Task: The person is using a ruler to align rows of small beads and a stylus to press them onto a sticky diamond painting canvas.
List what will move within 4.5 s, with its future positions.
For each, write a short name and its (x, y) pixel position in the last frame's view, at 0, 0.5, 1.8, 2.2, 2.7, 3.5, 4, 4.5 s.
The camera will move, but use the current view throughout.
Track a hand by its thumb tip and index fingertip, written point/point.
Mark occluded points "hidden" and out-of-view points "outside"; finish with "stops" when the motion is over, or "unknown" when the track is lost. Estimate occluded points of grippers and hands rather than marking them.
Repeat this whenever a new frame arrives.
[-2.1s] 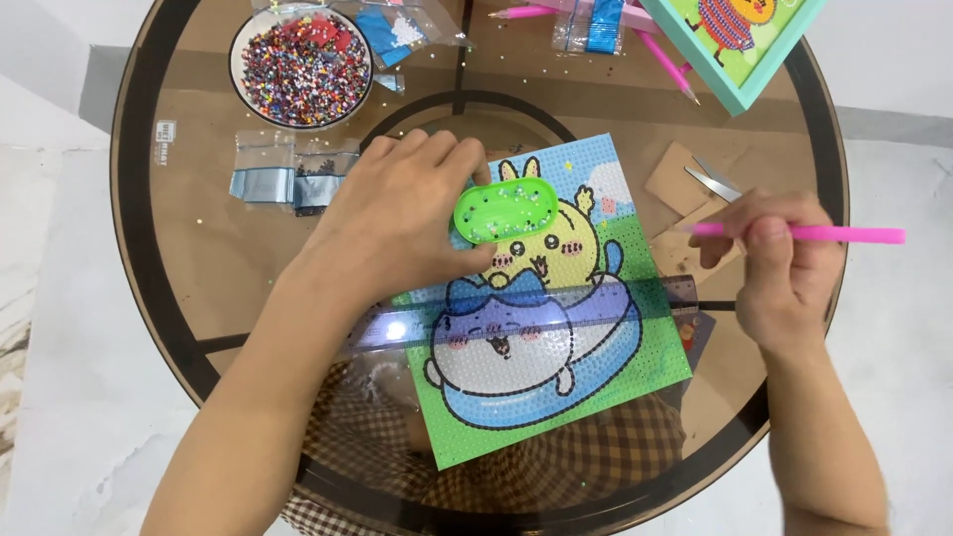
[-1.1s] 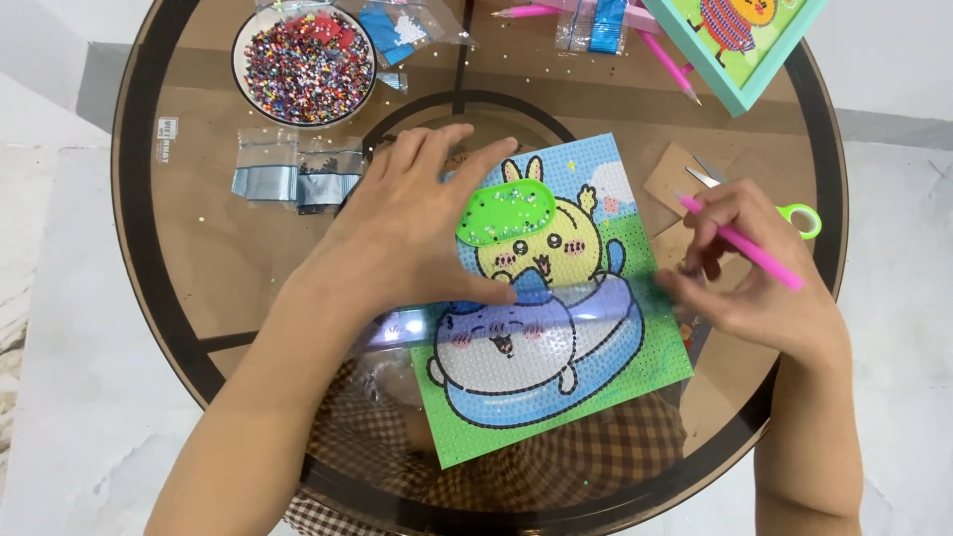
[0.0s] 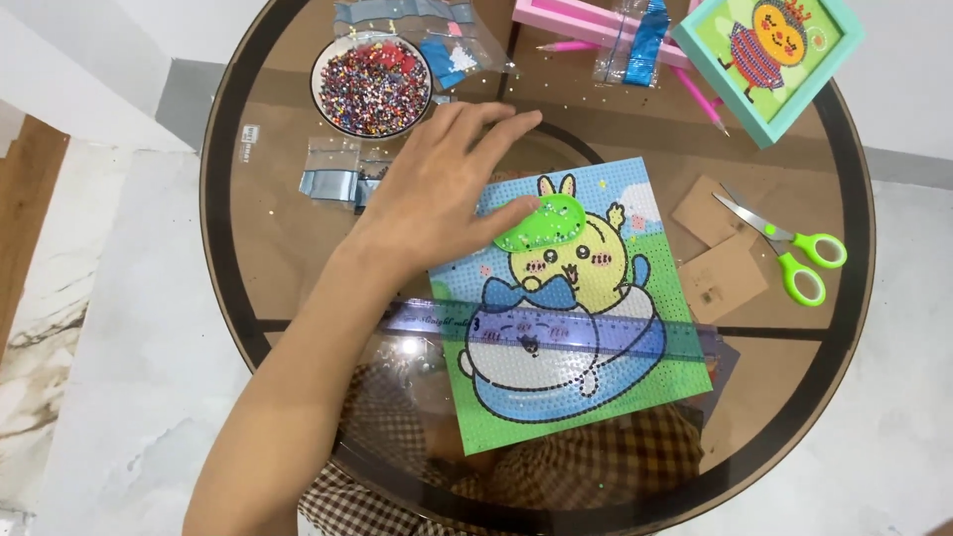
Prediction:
green bead tray: (538, 223) (536, 224) (542, 224) (535, 197) (515, 154) (556, 218) stops
pink stylus pen: hidden (775, 189) (659, 207) (835, 122) (844, 118) (656, 228) (631, 241) (625, 239)
left hand: (536, 202)/(533, 119) (533, 269)/(529, 182) (530, 266)/(535, 196) (525, 240)/(524, 174) (513, 194)/(492, 134) (539, 256)/(550, 194) stops

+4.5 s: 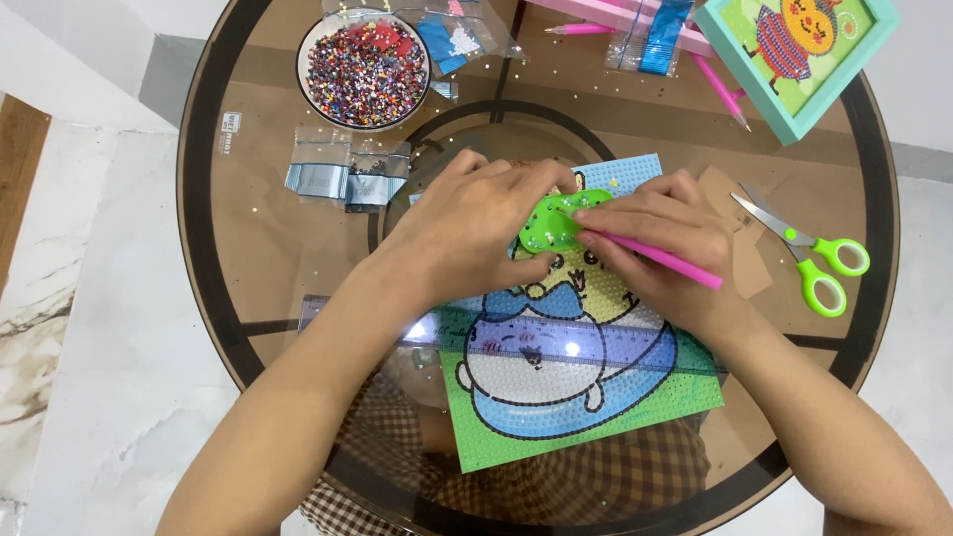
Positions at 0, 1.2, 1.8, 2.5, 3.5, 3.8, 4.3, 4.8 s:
pink stylus pen: (645, 250) (645, 255) (620, 266) (619, 266) (880, 393) (812, 355) (791, 342) (793, 319)
right hand: (576, 240)/(578, 221) (591, 242)/(578, 225) (572, 262)/(564, 245) (571, 265)/(563, 245) (820, 378)/(824, 360) (752, 334)/(749, 338) (736, 318)/(734, 323) (739, 293)/(738, 295)

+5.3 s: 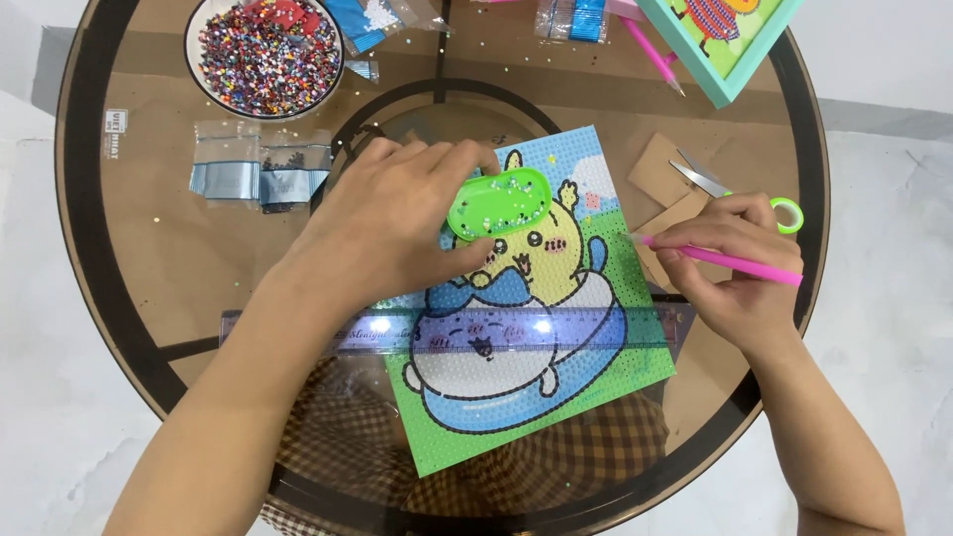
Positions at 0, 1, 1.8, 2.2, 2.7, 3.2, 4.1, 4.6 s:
green bead tray: (499, 204) (500, 206) (499, 206) (497, 204) (478, 204) (477, 207) (483, 200) (497, 213)
pink stylus pen: (715, 258) (707, 255) (703, 252) (800, 154) (734, 314) (716, 170) (606, 184) (577, 197)
clear purple ruler: (450, 329) (450, 329) (450, 329) (450, 329) (454, 330) (475, 276) (462, 316) (462, 316)
left hand: (486, 251)/(485, 176) (488, 253)/(487, 178) (487, 253)/(487, 178) (486, 248)/(485, 171) (492, 261)/(475, 155) (506, 290)/(484, 129) (473, 250)/(452, 169) (482, 257)/(468, 186)
right hand: (663, 238)/(655, 247) (666, 236)/(662, 230) (665, 232)/(649, 233) (742, 152)/(694, 158) (662, 328)/(693, 319) (654, 203)/(666, 190) (566, 176)/(558, 156) (532, 195)/(520, 194)

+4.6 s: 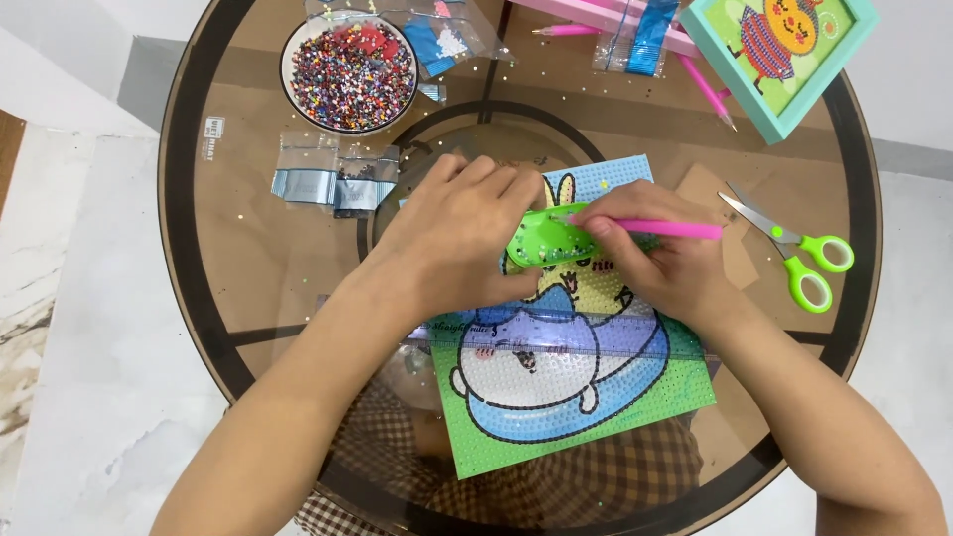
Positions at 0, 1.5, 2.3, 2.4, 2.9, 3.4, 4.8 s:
pink stylus pen: (637, 226) (646, 229) (637, 228) (633, 230) (623, 237) (619, 244) (627, 248)
right hand: (594, 221)/(580, 220) (596, 221)/(585, 222) (587, 222)/(578, 219) (586, 224)/(576, 222) (575, 237)/(563, 229) (575, 243)/(559, 235) (582, 248)/(565, 245)

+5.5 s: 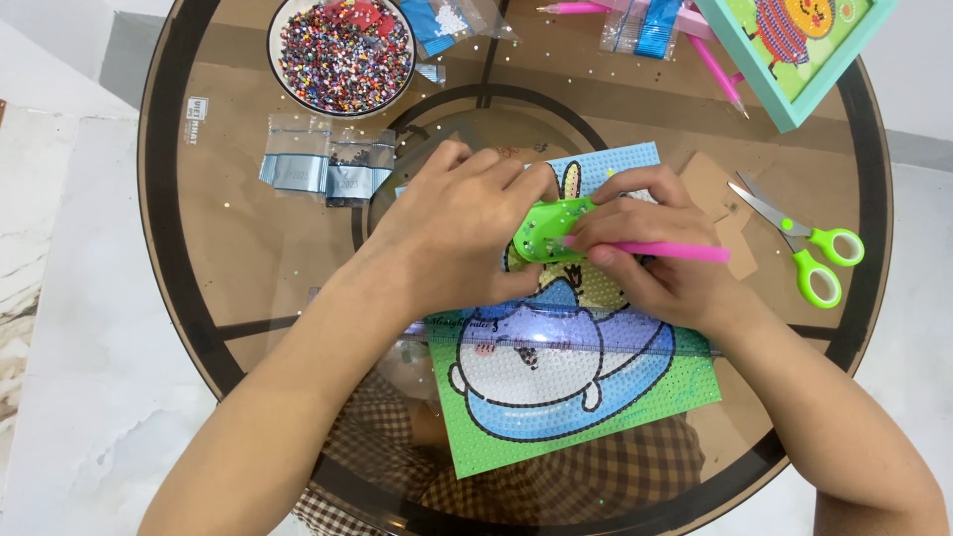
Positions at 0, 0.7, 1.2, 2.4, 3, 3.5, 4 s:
pink stylus pen: (643, 249) (654, 242) (655, 242) (664, 233) (835, 203) (773, 228) (764, 230)
right hand: (592, 252)/(573, 249) (600, 243)/(590, 248) (602, 243)/(590, 247) (612, 234)/(597, 248) (770, 197)/(740, 211) (726, 225)/(701, 233) (718, 227)/(697, 232)

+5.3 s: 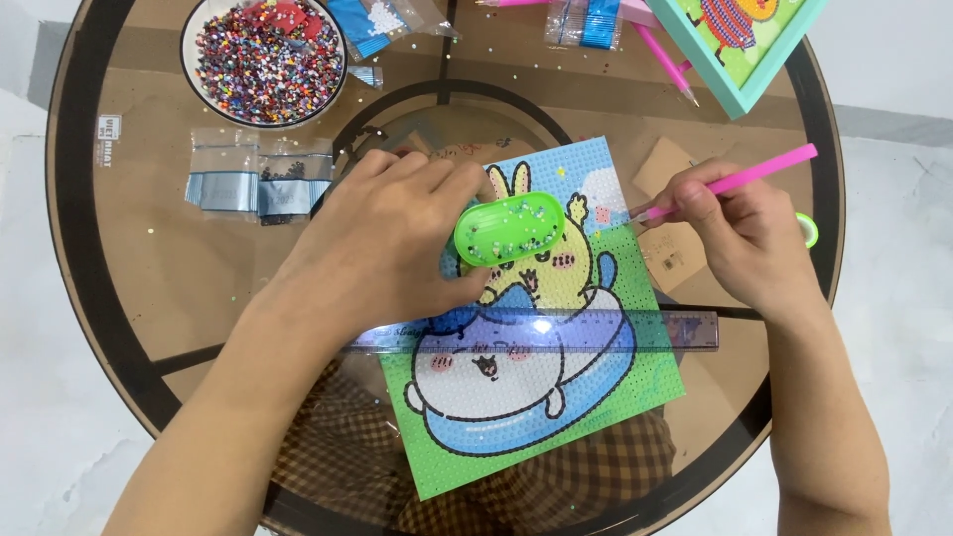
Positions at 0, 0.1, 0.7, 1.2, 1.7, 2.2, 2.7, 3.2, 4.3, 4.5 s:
green bead tray: (509, 229) (509, 229) (485, 219) (484, 224) (484, 224) (479, 223) (506, 235) stops
pink stylus pen: (722, 185) (725, 188) (807, 249) (752, 198) (779, 201) (739, 194) (591, 248) (570, 256) (566, 260) (564, 264)
clear purple ruler: (494, 331) (494, 331) (494, 331) (495, 306) (507, 324) (486, 338) stops
left hand: (481, 273)/(479, 204) (481, 271)/(480, 204) (472, 281)/(453, 179) (494, 299)/(492, 143) (501, 315)/(497, 143) (469, 282)/(448, 193) (487, 280)/(478, 206) stops
right hand: (681, 184)/(657, 205) (684, 185)/(659, 206) (733, 284)/(771, 272) (676, 239)/(731, 216) (693, 228)/(749, 219) (709, 184)/(732, 169) (563, 248)/(543, 243) (535, 257)/(528, 256) (530, 266)/(520, 259) (531, 265)/(519, 264)

